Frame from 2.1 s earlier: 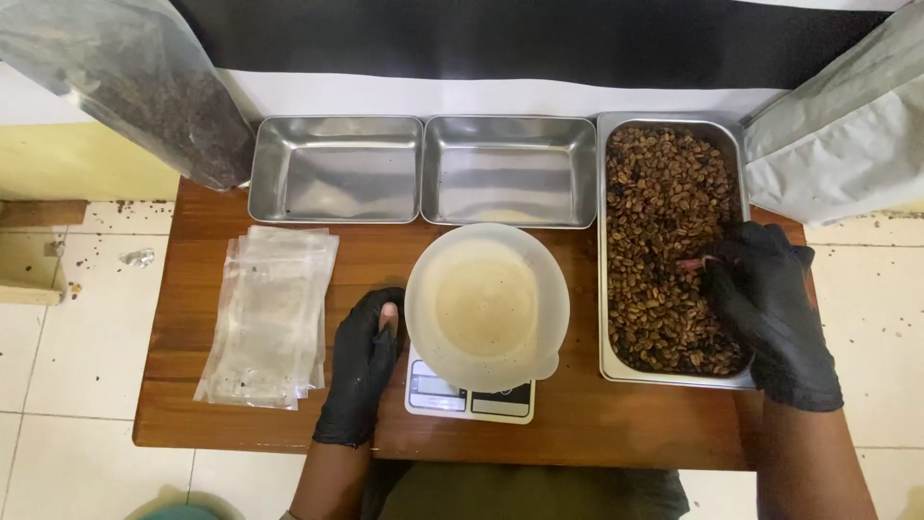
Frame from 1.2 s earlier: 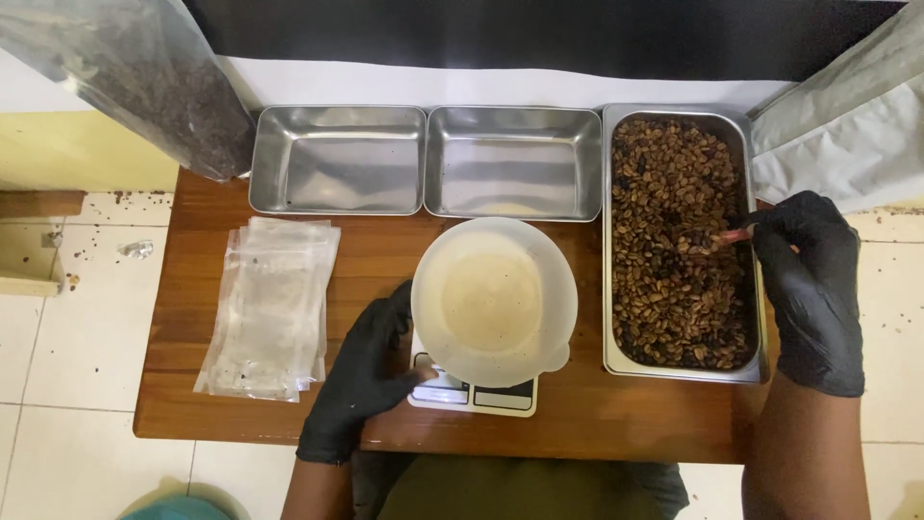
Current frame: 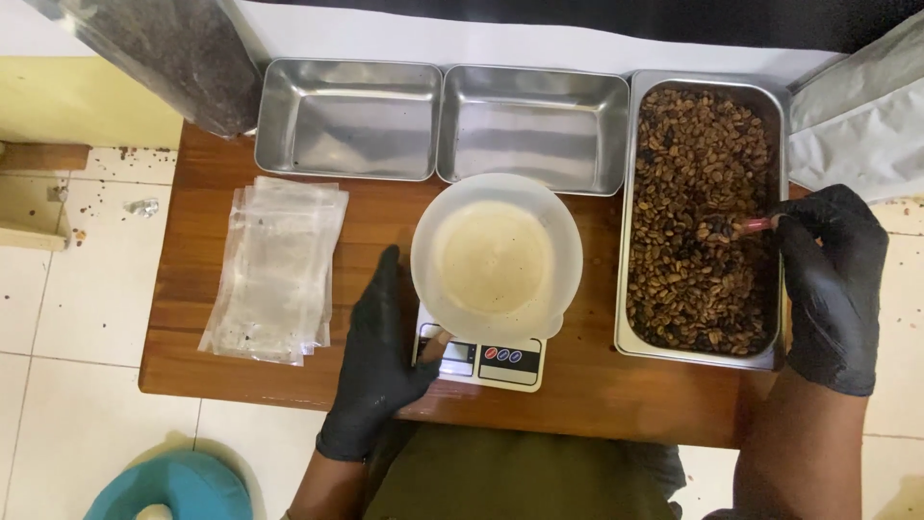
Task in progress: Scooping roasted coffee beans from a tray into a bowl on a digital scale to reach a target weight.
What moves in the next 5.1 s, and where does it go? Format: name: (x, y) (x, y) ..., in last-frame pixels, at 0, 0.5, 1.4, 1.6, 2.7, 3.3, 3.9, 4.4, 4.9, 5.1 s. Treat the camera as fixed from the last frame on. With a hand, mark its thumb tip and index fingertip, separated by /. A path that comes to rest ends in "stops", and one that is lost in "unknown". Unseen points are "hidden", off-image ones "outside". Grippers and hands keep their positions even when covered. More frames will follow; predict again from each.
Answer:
small red scoop spoon: (749, 225) (746, 228) (738, 231) (737, 231) (730, 235) (731, 236) (739, 235) (750, 231) stops
left hand: (447, 333)/(389, 257) (492, 355)/(410, 274) (423, 326)/(414, 276) (420, 327)/(415, 276) (413, 317)/(415, 277) (409, 314)/(421, 309) (438, 387)/(426, 313) (442, 387)/(426, 304) (411, 321)/(416, 285) (392, 317)/(412, 296)
right hand: (788, 222)/(771, 228) (777, 219)/(771, 234) (771, 230)/(761, 235) (766, 222)/(760, 234) (762, 233)/(755, 233) (766, 236)/(752, 237) (767, 234)/(752, 235) (778, 223)/(766, 226) (786, 228)/(772, 229) (788, 218)/(776, 217)

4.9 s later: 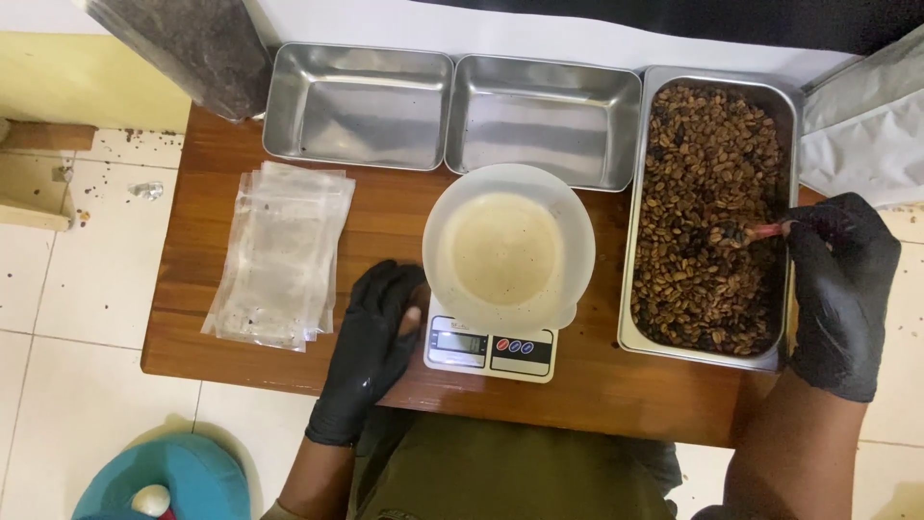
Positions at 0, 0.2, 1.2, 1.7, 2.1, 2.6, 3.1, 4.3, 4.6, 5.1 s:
small red scoop spoon: (759, 231) (764, 226) (757, 175) (743, 238) (749, 231) (767, 229) (704, 205) (737, 251) (739, 248) (744, 228)
left hand: (416, 308)/(421, 273) (397, 305)/(417, 284) (412, 234)/(412, 262) (403, 231)/(409, 256) (404, 228)/(413, 252) (404, 230)/(414, 251) (401, 233)/(418, 247) stops
right hand: (796, 228)/(782, 229) (799, 218)/(787, 217) (795, 193)/(786, 187) (764, 247)/(738, 237) (756, 238)/(750, 228) (788, 224)/(788, 233) (741, 198)/(719, 198) (742, 267)/(727, 253) (757, 247)/(746, 252) (773, 221)/(772, 226)

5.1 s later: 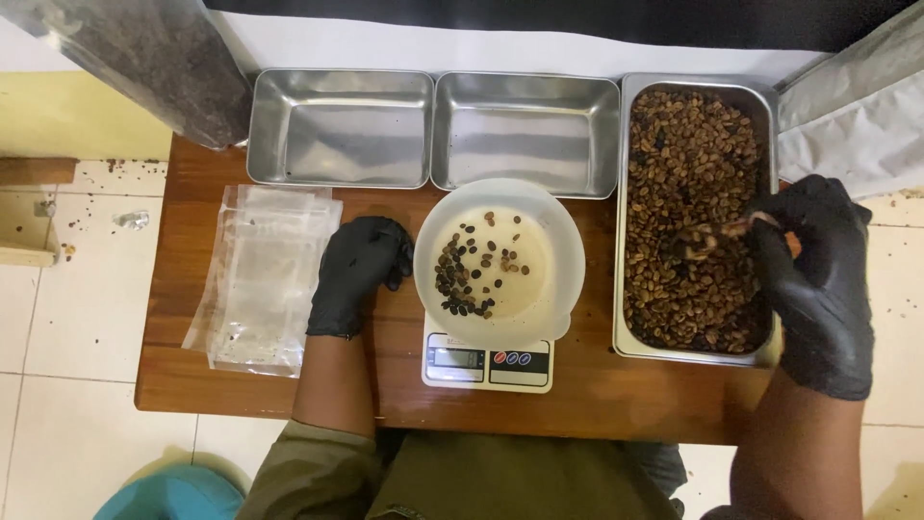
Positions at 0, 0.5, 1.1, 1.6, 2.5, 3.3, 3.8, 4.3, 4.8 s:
small red scoop spoon: (729, 231) (701, 209) (712, 263) (744, 253) (714, 213) (713, 272) (759, 257) (605, 243) (716, 299)
right hand: (756, 223)/(756, 228) (743, 220)/(735, 219) (725, 269)/(721, 266) (764, 253)/(754, 249) (755, 230)/(745, 214) (728, 281)/(709, 278) (782, 252)/(779, 251) (640, 229)/(612, 240) (739, 303)/(725, 305)

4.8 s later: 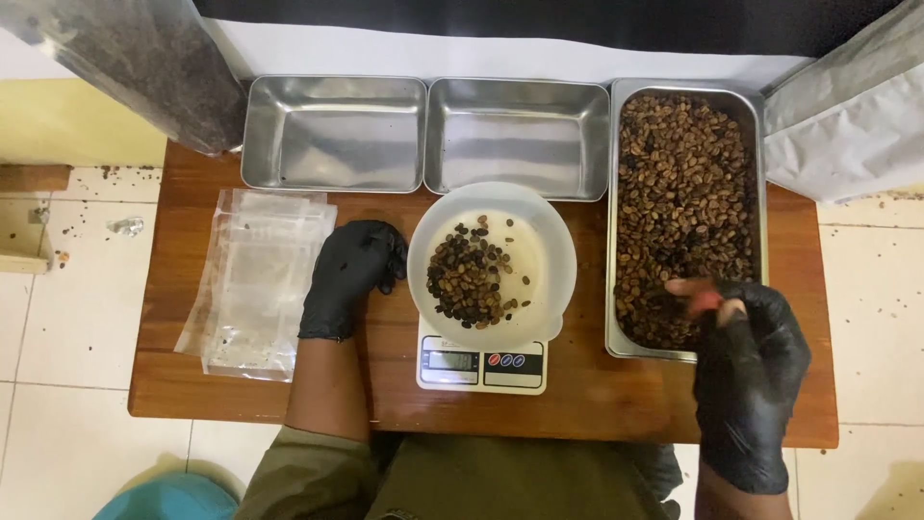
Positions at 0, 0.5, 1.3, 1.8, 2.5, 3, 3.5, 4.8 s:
small red scoop spoon: (705, 299) (662, 284) (722, 195) (733, 171) (731, 183) (718, 236) (725, 236) hidden
left hand: (380, 255)/(403, 270) (396, 228)/(412, 263) (382, 258)/(407, 269) (382, 258)/(406, 270) (380, 257)/(400, 270) (382, 257)/(402, 270) (378, 258)/(402, 268) (396, 231)/(413, 264)
right hand: (727, 303)/(713, 305) (652, 268)/(617, 257) (697, 217)/(691, 226) (705, 199)/(702, 201) (777, 195)/(766, 192) (728, 239)/(715, 232) (737, 232)/(722, 239) (756, 388)/(769, 367)

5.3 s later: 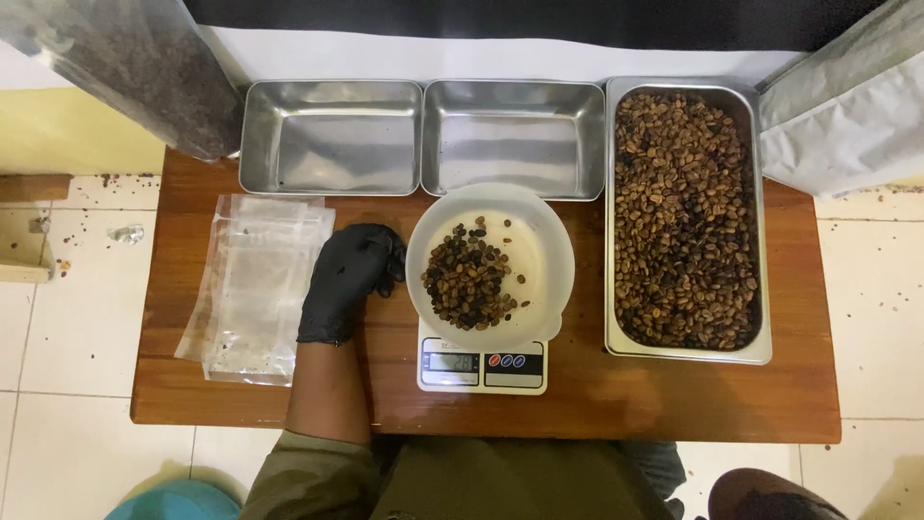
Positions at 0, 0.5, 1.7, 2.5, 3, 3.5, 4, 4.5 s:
small red scoop spoon: hidden (715, 255) (726, 221) (552, 245) (717, 189) (733, 242) (733, 243) (719, 228)
left hand: (392, 229)/(409, 265) (382, 256)/(404, 271) stops

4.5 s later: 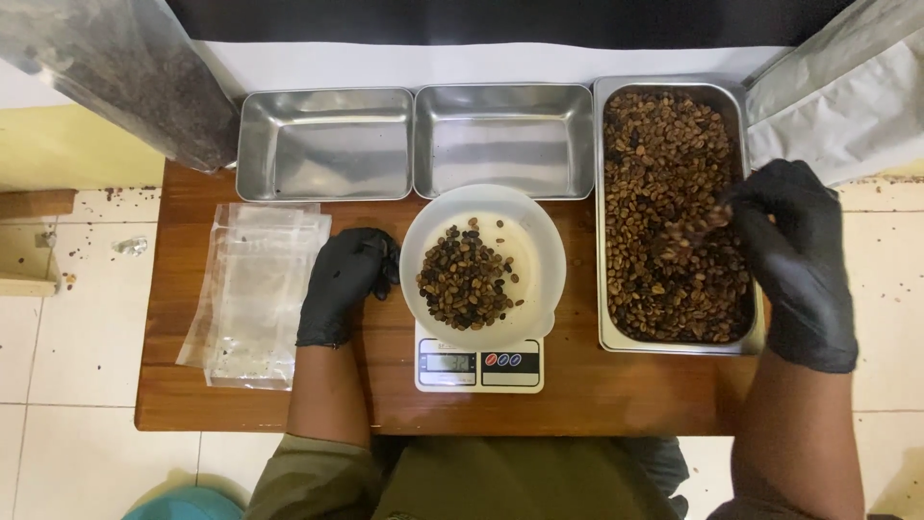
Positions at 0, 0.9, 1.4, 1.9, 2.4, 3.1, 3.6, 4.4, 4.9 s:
small red scoop spoon: (709, 221) (708, 211) (705, 241) (714, 236) (732, 230) (570, 212) (706, 214) (704, 254) (731, 246)
right hand: (738, 213)/(721, 203) (733, 225)/(721, 214) (719, 247)/(704, 240) (733, 236)/(714, 237) (754, 229)/(735, 228) (624, 223)/(606, 221) (746, 236)/(728, 213) (718, 266)/(703, 254) (749, 242)/(737, 246)

